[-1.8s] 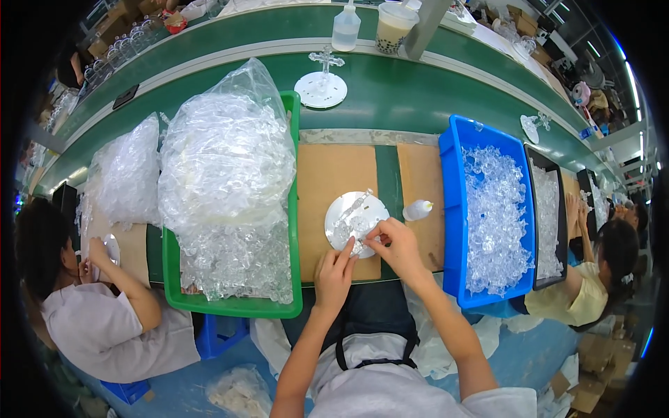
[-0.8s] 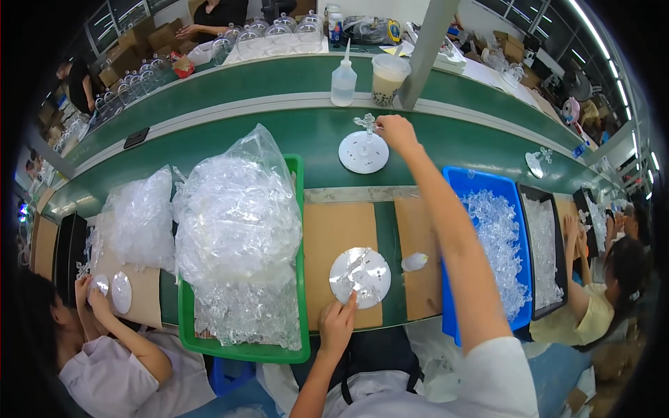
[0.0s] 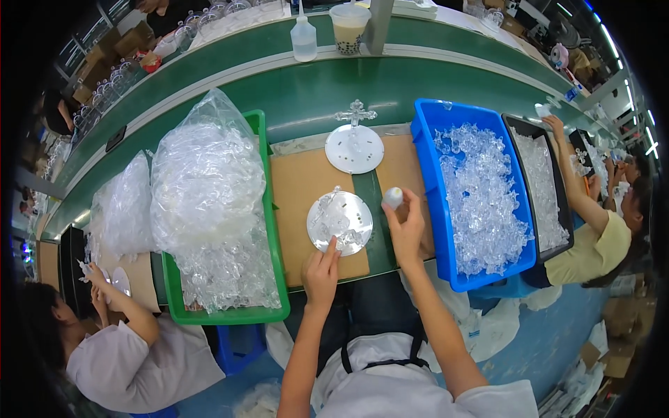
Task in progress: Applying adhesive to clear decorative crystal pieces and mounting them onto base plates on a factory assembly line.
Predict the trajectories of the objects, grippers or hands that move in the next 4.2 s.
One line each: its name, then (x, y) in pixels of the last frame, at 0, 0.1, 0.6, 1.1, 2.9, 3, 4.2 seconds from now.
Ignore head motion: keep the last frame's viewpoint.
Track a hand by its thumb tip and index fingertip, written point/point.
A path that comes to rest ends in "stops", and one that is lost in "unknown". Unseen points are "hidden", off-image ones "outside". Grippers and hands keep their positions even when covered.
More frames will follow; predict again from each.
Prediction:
small glue bottle with yellow tip: (392, 199) (389, 201) (366, 281) (361, 277) (336, 274) (336, 274) (395, 200)
left hand: (337, 254)/(334, 238) (334, 255)/(332, 239) (332, 255)/(331, 239) (334, 255)/(331, 238) (319, 239)/(311, 224) (319, 239)/(311, 224) (327, 258)/(318, 243)
right hand: (386, 208)/(407, 189) (383, 212)/(400, 196) (358, 287)/(368, 272) (353, 282)/(364, 269) (328, 276)/(341, 265) (328, 276)/(341, 265) (391, 230)/(409, 207)

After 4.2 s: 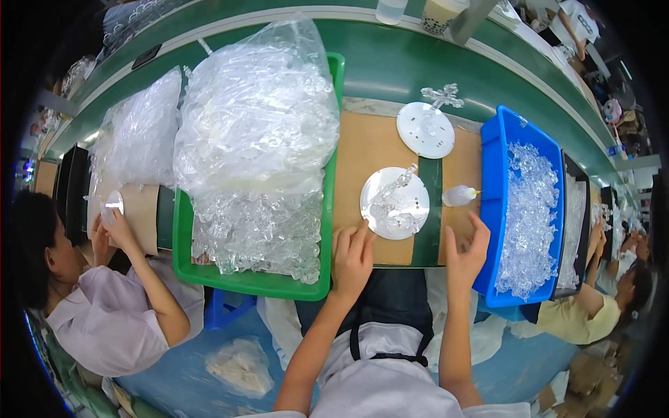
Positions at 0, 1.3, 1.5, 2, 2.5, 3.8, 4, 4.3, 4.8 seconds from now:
white round base with clear cross: (394, 203) (394, 203) (396, 204) (451, 47) (539, 90) stops
white round base with clear cross: (425, 130) (425, 130) (425, 130) (425, 130) (424, 135) (456, 144) stops
white round base with clear cross: hidden hidden hidden (377, 175) (377, 175) (377, 175) (377, 175) (377, 173) (379, 200)
clear crystal figurine: hidden hidden hidden hidden hidden (255, 241) (371, 248) (405, 204) (388, 212)
left hand: (372, 235)/(368, 217) (372, 241)/(371, 222) (370, 242)/(365, 221) (365, 244)/(356, 224) (366, 243)/(360, 224) (282, 245)/(254, 224) (369, 260)/(342, 233) (377, 204)/(369, 184) (366, 255)/(371, 236)
right hand: (446, 226)/(470, 209) (408, 206)/(416, 184) (416, 188)/(402, 178) (476, 39)/(474, 33) (443, 113)/(432, 100) (487, 165)/(483, 116) (396, 286)/(393, 233) (418, 204)/(409, 201) (394, 209)/(394, 207)

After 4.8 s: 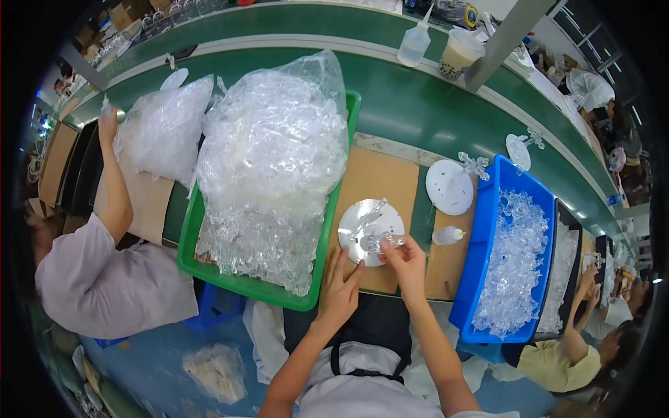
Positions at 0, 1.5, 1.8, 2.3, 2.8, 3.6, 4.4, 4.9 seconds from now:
small glue bottle with yellow tip: (447, 236) (447, 236) (447, 236) (447, 236) (447, 236) (432, 243) (386, 285) (392, 283)
clear crystal figurine: (378, 243) (356, 239) stops
small clear crystal ornament: hidden (502, 196) (512, 201) (376, 251) stops
left hand: (353, 280)/(360, 264) (372, 289)/(364, 258) (367, 287)/(363, 258) (369, 285)/(364, 261) (366, 283)/(361, 262) (361, 260)/(363, 244) unknown
right hand: (384, 241)/(385, 240) (499, 197)/(501, 188) (511, 206)/(522, 202) (384, 252)/(393, 247) (380, 251)/(391, 245) (421, 249)/(438, 236) (380, 290)/(390, 272) (386, 287)/(396, 271)

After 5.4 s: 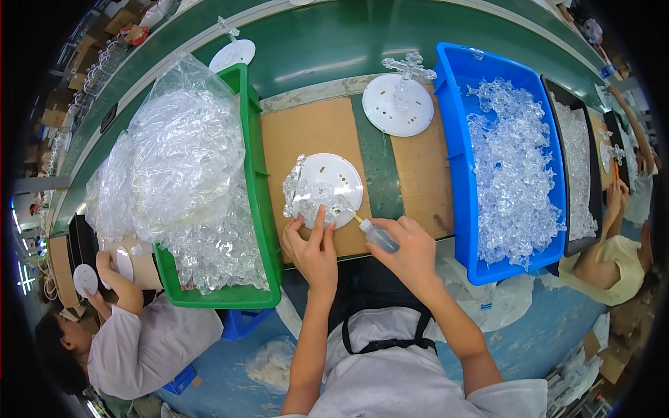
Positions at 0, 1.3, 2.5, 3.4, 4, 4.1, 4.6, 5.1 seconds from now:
white round base with clear cross: (232, 56) (232, 56) (232, 56) (387, 25) (308, 132) (301, 169) (298, 175) (298, 175)
small glue bottle with yellow tip: (380, 237) (332, 250) (397, 180) stops
clear crystal figurine: hidden hidden hidden hidden hidden hidden (260, 253) (335, 228)
left hand: (331, 226)/(322, 209) (312, 212)/(302, 197) (337, 247)/(325, 233) (346, 247)/(336, 231) (243, 243)/(226, 239) (249, 227)/(231, 227) (250, 268)/(255, 251) (320, 241)/(314, 221)
right hand: (373, 243)/(379, 222) (324, 253)/(336, 239) (379, 216)/(357, 186) outside (347, 60)/(344, 50) (330, 112)/(324, 97) (315, 250)/(297, 218) (337, 227)/(332, 210)

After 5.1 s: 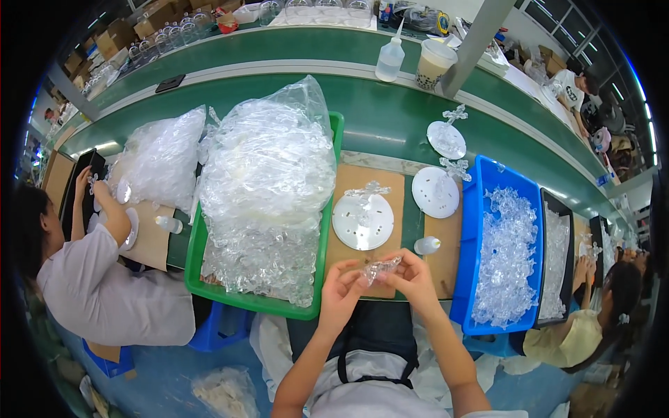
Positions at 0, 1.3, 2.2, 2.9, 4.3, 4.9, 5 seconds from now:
white round base with clear cross: (363, 220) (364, 237) stops
small glue bottle with yellow tip: (426, 246) (426, 246) (426, 246) (426, 246) (383, 291) (387, 287) (388, 287)
clear crystal figurine: (378, 269) (357, 243) (349, 244) stops
left hand: (362, 276)/(360, 260) (362, 286)/(367, 266) (371, 286)/(367, 257) (360, 279)/(358, 266) (350, 267)/(355, 251) stops
right hand: (383, 267)/(380, 255) (352, 247)/(365, 247) (496, 195)/(498, 188) (373, 256)/(379, 248) (379, 299)/(388, 289) (383, 293)/(393, 286) (384, 294)/(393, 286)

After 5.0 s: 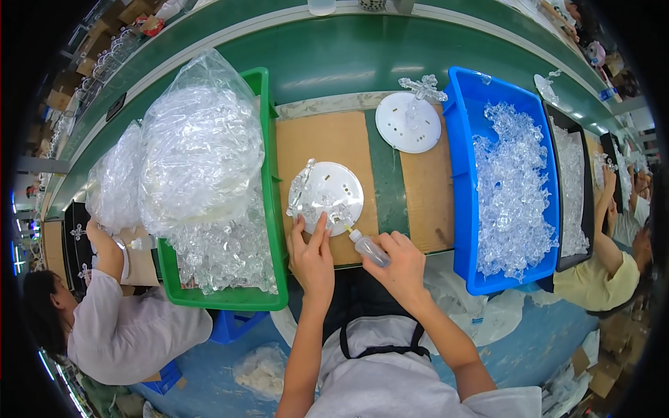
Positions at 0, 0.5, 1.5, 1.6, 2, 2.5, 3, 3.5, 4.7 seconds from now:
white round base with clear cross: (327, 199) (327, 199) (327, 199) (327, 199) (327, 199) (327, 199) (327, 199) (330, 148) (328, 147)
small glue bottle with yellow tip: (370, 249) (376, 245) (337, 258) (338, 259) (334, 259) (409, 192) (408, 186) (407, 181) (407, 181)
left hand: (325, 233)/(323, 214) (326, 233)/(325, 215) (310, 222)/(302, 204) (309, 220)/(304, 204) (306, 217)/(302, 204) (310, 218)/(303, 205) (329, 256)/(317, 241) (335, 258)/(326, 243) (336, 261)/(329, 243)
right hand: (370, 256)/(378, 246) (374, 251)/(382, 242) (330, 265)/(345, 254) (329, 265)/(344, 254) (325, 266)/(341, 255) (398, 202)/(418, 184) (372, 217)/(359, 181) (335, 119)/(321, 117) (326, 120)/(314, 117)

